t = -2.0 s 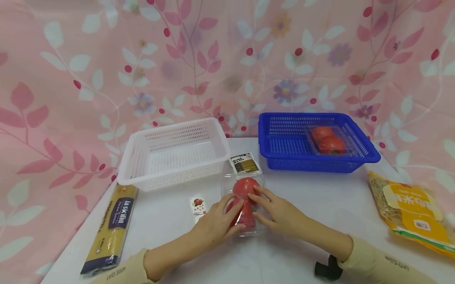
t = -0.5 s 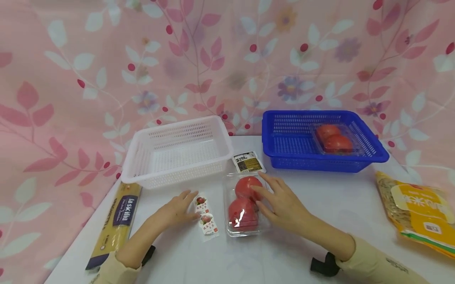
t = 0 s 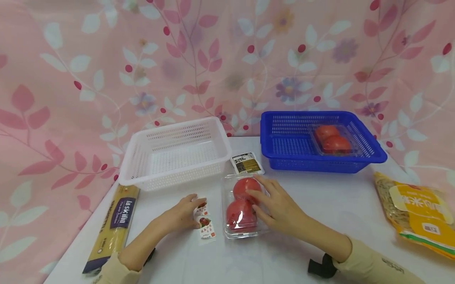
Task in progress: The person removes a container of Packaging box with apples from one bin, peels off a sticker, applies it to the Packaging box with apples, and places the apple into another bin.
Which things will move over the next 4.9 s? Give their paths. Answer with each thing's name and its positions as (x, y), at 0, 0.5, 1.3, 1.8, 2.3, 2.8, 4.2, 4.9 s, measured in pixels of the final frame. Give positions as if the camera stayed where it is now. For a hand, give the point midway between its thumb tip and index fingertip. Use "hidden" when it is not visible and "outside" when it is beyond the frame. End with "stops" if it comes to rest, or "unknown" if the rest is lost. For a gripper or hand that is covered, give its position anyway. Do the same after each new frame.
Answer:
apple label sticker: (201, 209) (204, 208) (211, 188) (234, 187) (239, 187) (238, 187) (246, 192) (244, 192)
apple label sticker: (206, 227) (207, 224) (208, 212) (234, 202) (232, 204) (238, 202) (200, 217) (192, 218)
white sticker backing strip: (204, 219) (206, 216) (208, 201) (229, 199) (231, 198) (232, 195) (195, 208) (188, 205)
left hand: (201, 216) (202, 212) (211, 198) (232, 196) (237, 199) (234, 192) (197, 198) (189, 208)
right hand: (249, 201) (247, 205) (235, 205) (239, 183) (243, 185) (242, 190) (246, 187) (243, 186)

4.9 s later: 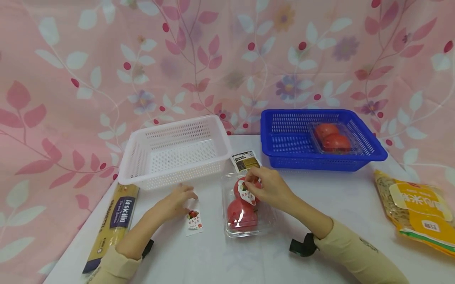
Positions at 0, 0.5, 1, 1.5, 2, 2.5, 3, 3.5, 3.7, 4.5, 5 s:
left hand: (190, 207) (223, 197) (247, 202) (245, 209) (246, 221) (247, 221) (246, 222) (246, 224) (246, 219) (252, 210) (253, 212)
right hand: (244, 185) (245, 185) (247, 186) (246, 186) (245, 187) (243, 189) (243, 195) (244, 197) (243, 197) (255, 198) (256, 198)

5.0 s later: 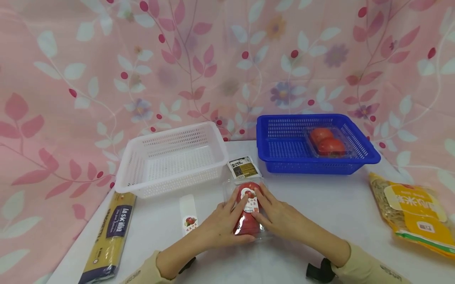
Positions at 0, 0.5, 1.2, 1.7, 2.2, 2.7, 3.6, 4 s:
clear plastic box of red apples: (247, 210) (245, 211) (217, 181) (178, 148) (163, 154) (163, 163) stops
apple label sticker: (249, 200) (246, 201) (218, 171) (178, 137) (165, 138) (163, 154) stops
left hand: (250, 216) (250, 215) (221, 188) (181, 148) (166, 148) (164, 163) (163, 163) (199, 145)
right hand: (252, 202) (250, 212) (219, 192) (179, 150) (164, 148) (163, 164) (177, 158) (204, 152)

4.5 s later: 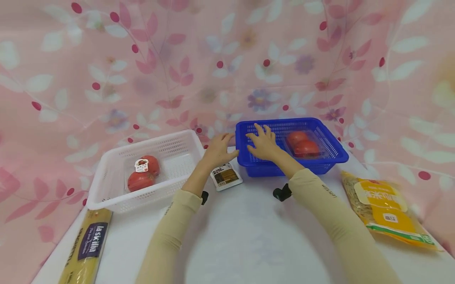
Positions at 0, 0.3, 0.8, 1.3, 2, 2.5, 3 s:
clear plastic box of red apples: (304, 144) (304, 144) (300, 143) (298, 141) (297, 143) (296, 142) (291, 132)
left hand: (235, 142) (265, 141) (296, 147) (297, 147) (296, 144) (299, 145) (294, 131)
right hand: (245, 141) (281, 140) (302, 141) (298, 142) (299, 143) (300, 142) (295, 129)

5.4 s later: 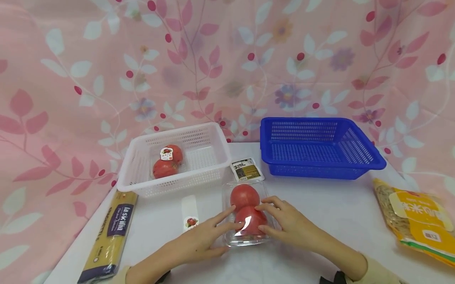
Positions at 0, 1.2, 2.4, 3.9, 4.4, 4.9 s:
apple label sticker: (191, 224) (194, 229) (190, 217) (252, 227) (249, 229) (245, 218)
white sticker backing strip: (190, 215) (192, 218) (197, 216) (249, 210) (243, 202) (217, 207)
left hand: (234, 240) (196, 222) (201, 215) (251, 217) (246, 228) (224, 227)
right hand: (256, 220) (260, 221) (255, 231) (254, 216) (253, 217) (254, 208)

